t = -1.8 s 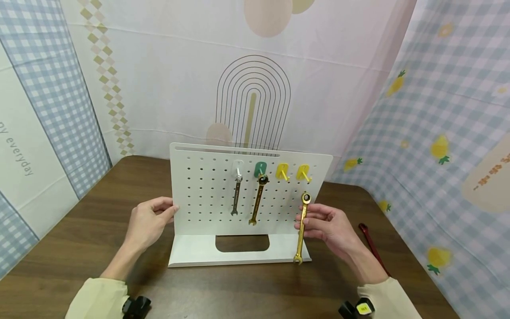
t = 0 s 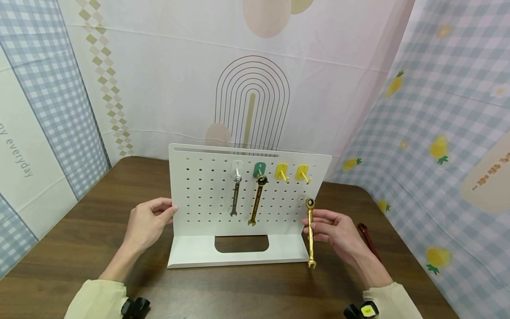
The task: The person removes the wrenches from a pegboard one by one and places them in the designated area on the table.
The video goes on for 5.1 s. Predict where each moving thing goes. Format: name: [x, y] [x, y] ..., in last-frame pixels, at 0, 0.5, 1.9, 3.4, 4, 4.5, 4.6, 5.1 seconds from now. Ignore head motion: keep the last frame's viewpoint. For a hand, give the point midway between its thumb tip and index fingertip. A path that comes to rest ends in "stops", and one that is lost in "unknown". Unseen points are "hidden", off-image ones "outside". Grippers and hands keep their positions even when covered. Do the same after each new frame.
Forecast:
smaller gold combination wrench: [311, 233] [314, 233] [324, 238] [332, 242] [335, 245] [336, 247] stops
right hand: [310, 218] [312, 219] [322, 222] [329, 226] [331, 229] [333, 230] stops

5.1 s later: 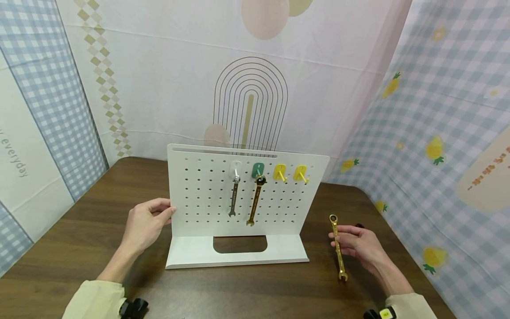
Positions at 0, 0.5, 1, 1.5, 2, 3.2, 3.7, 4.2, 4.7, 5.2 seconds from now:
smaller gold combination wrench: [338, 247] [341, 248] [342, 249] [345, 250] [349, 251] [355, 253] [357, 252] [360, 252] stops
right hand: [335, 230] [337, 231] [339, 233] [341, 234] [347, 237] [353, 238] [354, 239] [357, 240] stops

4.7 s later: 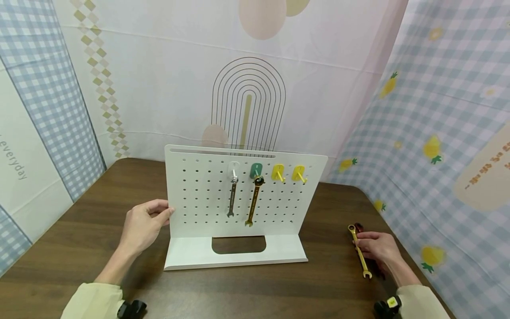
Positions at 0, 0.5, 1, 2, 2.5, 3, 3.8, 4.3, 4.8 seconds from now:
right hand: [357, 239] [359, 239] [360, 239] [367, 234] [349, 221] [328, 217] [319, 214] [312, 214] [306, 213]

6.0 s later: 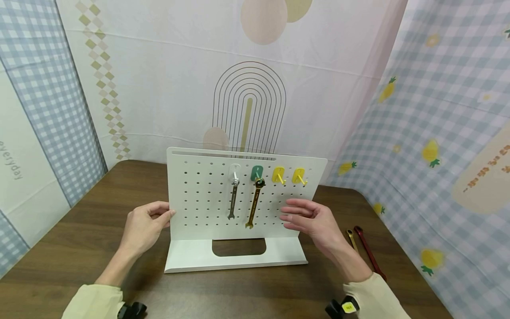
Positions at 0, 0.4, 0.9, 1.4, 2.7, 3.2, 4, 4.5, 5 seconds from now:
larger gold combination wrench: [255, 204] [255, 204] [255, 204] [255, 204] [255, 204] [255, 204] [254, 206] [256, 211] [257, 215]
right hand: [288, 209] [283, 207] [275, 207] [270, 207] [260, 203] [259, 202] [256, 204] stops

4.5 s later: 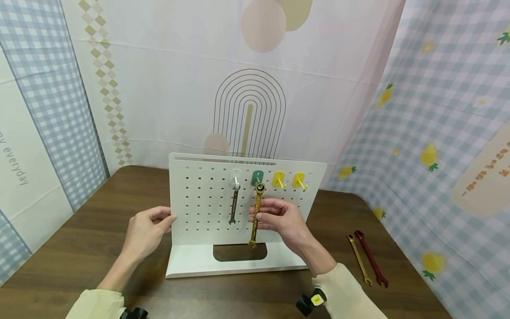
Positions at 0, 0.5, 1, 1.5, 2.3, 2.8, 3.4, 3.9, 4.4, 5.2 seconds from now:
larger gold combination wrench: [257, 215] [257, 219] [259, 222] [259, 222] [261, 222] [267, 224] [276, 230] [282, 233] [286, 235] [296, 239]
right hand: [257, 211] [257, 211] [258, 212] [259, 211] [260, 211] [265, 214] [275, 219] [281, 222] [285, 224] [296, 227]

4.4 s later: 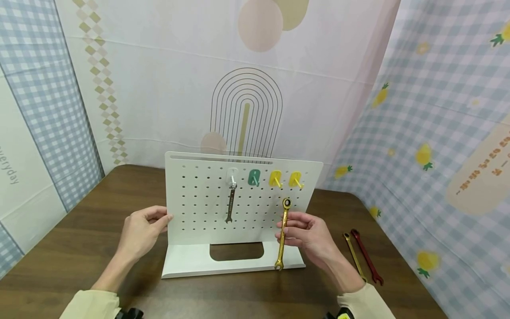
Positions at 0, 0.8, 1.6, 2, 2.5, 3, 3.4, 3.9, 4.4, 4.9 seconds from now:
larger gold combination wrench: [283, 234] [293, 238] [300, 242] [303, 244] [307, 246] [311, 246] [314, 247] [319, 250] stops
right hand: [282, 223] [292, 226] [298, 229] [302, 231] [305, 232] [309, 234] [312, 233] [316, 233] stops

